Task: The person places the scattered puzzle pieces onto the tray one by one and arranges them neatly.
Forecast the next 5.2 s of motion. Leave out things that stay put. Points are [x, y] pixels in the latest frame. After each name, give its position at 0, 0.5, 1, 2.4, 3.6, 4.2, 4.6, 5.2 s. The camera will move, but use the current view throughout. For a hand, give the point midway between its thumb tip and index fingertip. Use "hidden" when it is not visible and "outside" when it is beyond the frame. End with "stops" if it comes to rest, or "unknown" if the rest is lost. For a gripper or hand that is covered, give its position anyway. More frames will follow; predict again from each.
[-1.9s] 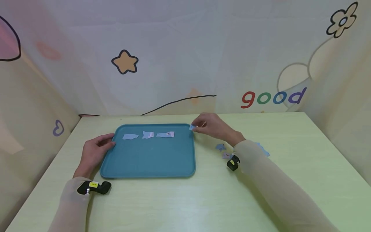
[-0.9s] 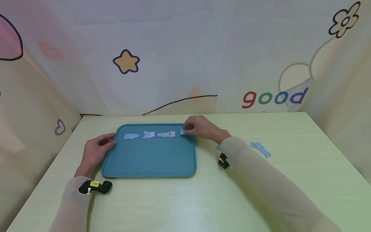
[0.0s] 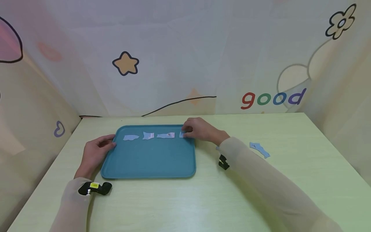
star-shaped blue puzzle piece: [220, 148] [220, 148] [220, 148] [220, 148] [219, 145] [206, 139] [186, 135] [155, 136]
right hand: [185, 133] [198, 131] [213, 132] [222, 145] [221, 144] [209, 139] [190, 136] [162, 137]

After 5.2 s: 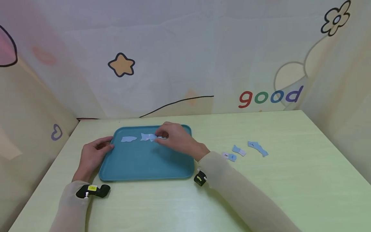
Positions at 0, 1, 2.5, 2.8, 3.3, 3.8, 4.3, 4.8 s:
star-shaped blue puzzle piece: [152, 137] [125, 142] [123, 149] stops
right hand: [160, 138] [133, 141] [130, 144] [133, 141] [150, 139] [179, 137] [211, 132] [231, 134]

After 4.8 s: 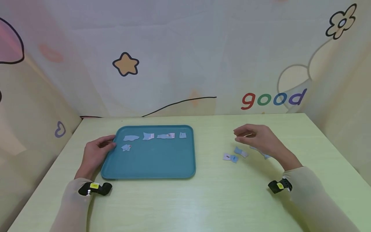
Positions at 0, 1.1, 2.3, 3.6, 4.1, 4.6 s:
blue and pink puzzle piece: [241, 152] [241, 152] [241, 151] [209, 138] [183, 135] [161, 136]
right hand: [234, 135] [239, 150] [240, 150] [213, 139] [188, 136] [168, 137]

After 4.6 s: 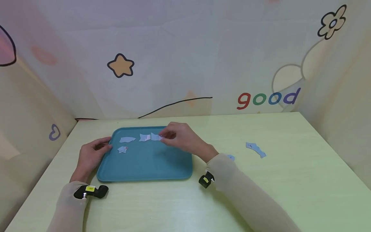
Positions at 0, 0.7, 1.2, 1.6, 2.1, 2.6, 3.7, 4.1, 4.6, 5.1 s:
blue and pink puzzle piece: [157, 137] [138, 144] [137, 148] stops
right hand: [164, 138] [146, 143] [145, 145] [145, 144] [146, 145] [146, 145] [197, 137] [215, 139] [224, 146] [227, 151]

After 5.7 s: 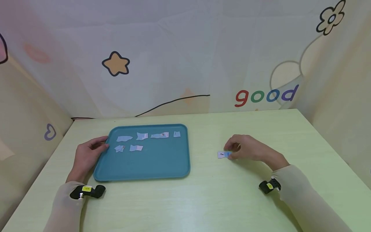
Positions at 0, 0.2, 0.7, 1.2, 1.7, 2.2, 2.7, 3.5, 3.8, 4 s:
pink and blue puzzle piece with dark mark: [224, 155] [225, 155] [224, 154] [223, 151] [219, 148] [206, 143] [185, 140] [156, 144] [153, 145] [153, 146]
right hand: [226, 152] [226, 152] [226, 153] [226, 151] [222, 148] [209, 143] [190, 141] [164, 143] [160, 143] [159, 144]

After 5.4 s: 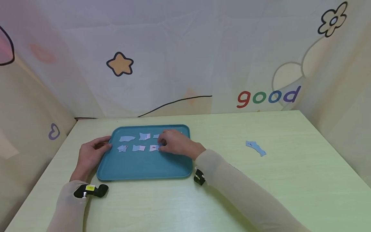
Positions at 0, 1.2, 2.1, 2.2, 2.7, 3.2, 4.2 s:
right hand: [162, 145] [201, 130] [241, 132] [243, 133] [251, 140] [253, 144] [256, 145]

